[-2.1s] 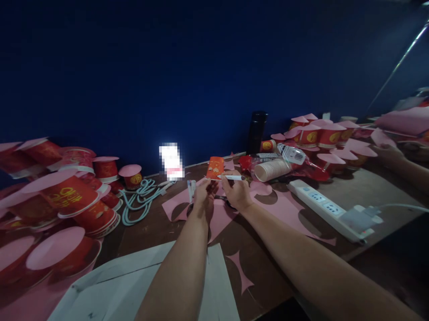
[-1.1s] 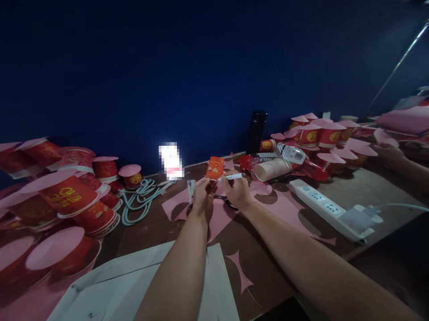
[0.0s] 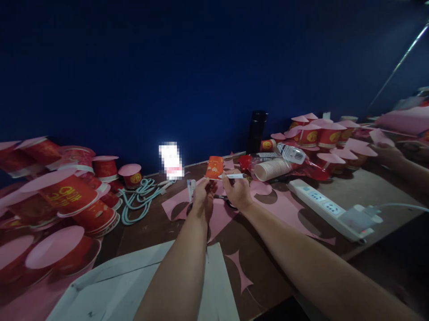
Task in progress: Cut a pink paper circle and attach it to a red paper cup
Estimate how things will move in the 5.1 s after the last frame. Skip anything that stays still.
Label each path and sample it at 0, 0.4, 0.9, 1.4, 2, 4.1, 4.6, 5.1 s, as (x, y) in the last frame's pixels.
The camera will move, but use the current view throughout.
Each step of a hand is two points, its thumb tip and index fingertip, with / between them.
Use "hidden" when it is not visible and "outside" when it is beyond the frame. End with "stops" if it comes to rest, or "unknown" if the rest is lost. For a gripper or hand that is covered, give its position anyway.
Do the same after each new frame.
white glue tube: (234, 176) (235, 176) (234, 176) (234, 176) (234, 176) hidden hidden (222, 172)

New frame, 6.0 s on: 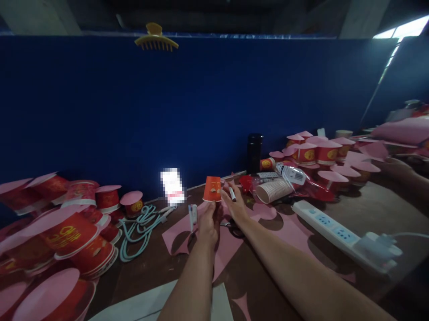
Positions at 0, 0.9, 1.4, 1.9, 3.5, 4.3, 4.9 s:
red paper cup: (212, 189) (214, 197) (214, 194) (213, 199) hidden hidden (217, 199)
white glue tube: (231, 193) (228, 196) (228, 194) (228, 196) (234, 202) (234, 203) (235, 200)
left hand: (216, 201)/(215, 200) (199, 198)/(212, 194) (212, 199)/(210, 193) (212, 199)/(212, 194) unknown
right hand: (222, 190)/(228, 182) (220, 193)/(216, 187) (221, 193)/(223, 183) (222, 193)/(222, 184) (227, 200)/(227, 189) (228, 199)/(228, 188) (226, 199)/(224, 194)

